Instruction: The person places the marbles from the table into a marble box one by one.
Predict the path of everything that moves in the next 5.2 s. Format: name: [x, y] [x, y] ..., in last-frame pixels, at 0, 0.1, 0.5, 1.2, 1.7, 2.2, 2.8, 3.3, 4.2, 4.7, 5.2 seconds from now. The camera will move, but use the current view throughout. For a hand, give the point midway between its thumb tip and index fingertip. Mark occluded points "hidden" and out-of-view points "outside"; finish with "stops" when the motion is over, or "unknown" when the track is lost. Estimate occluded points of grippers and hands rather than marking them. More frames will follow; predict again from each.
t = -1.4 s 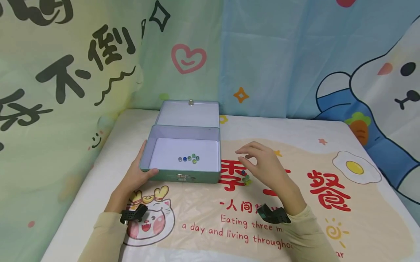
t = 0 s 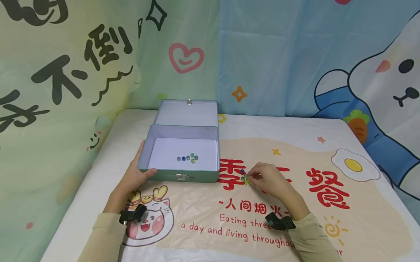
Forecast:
green glass marble: [247, 178] [247, 178] [247, 178] [246, 178] [246, 178] [246, 177] [245, 172] [240, 164] [221, 152] [208, 152] [201, 152]
right hand: [252, 177] [252, 178] [251, 179] [250, 180] [250, 180] [250, 180] [250, 175] [243, 165] [225, 153] [213, 153] [206, 154]

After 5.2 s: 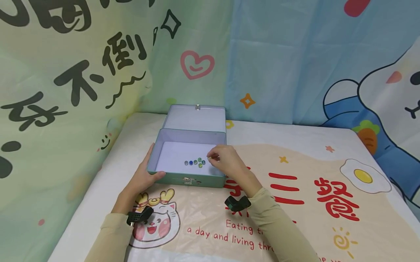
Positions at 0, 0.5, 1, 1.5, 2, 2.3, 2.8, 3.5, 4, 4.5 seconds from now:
right hand: [214, 158] [212, 156] [210, 154] [209, 155] [209, 157] [209, 157] [210, 157] [210, 158] [208, 156] [212, 149]

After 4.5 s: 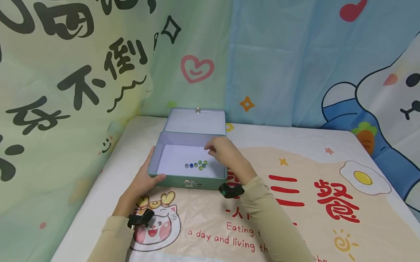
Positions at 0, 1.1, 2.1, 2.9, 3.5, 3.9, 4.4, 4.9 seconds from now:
right hand: [212, 151] [251, 167] [255, 176] [255, 182] [255, 182] [255, 181] [255, 181] [255, 177]

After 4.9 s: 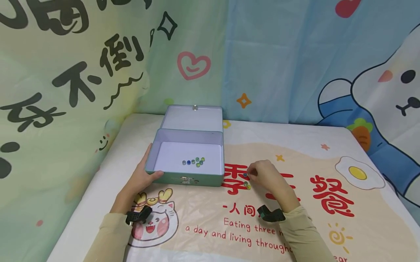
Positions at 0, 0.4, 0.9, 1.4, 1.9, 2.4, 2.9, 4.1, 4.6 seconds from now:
teal glass marble: [248, 175] [247, 171] [245, 168] [241, 164] [236, 158] [230, 155] [221, 153] [196, 157] [191, 161]
right hand: [251, 174] [251, 171] [248, 168] [245, 165] [240, 160] [233, 155] [225, 154] [201, 156] [196, 161]

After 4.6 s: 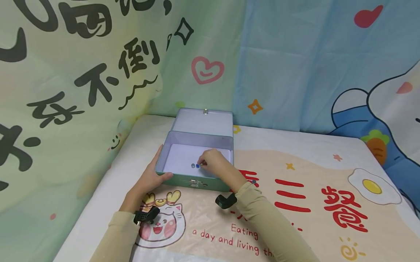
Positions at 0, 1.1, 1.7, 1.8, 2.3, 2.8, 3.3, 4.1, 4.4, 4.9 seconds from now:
teal glass marble: [200, 164] [200, 169] [200, 170] [200, 170] [204, 173] stops
right hand: [206, 164] [206, 169] [206, 169] [206, 167] [228, 159] [254, 163] [259, 172] [256, 179] stops

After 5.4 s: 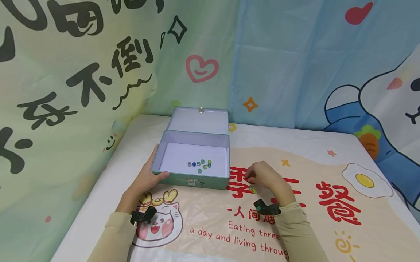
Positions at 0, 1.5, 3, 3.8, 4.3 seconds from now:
dark blue glass marble: [247, 177] [243, 165] [218, 155] [207, 164] [206, 167]
right hand: [250, 178] [247, 164] [222, 156] [211, 165] [212, 169]

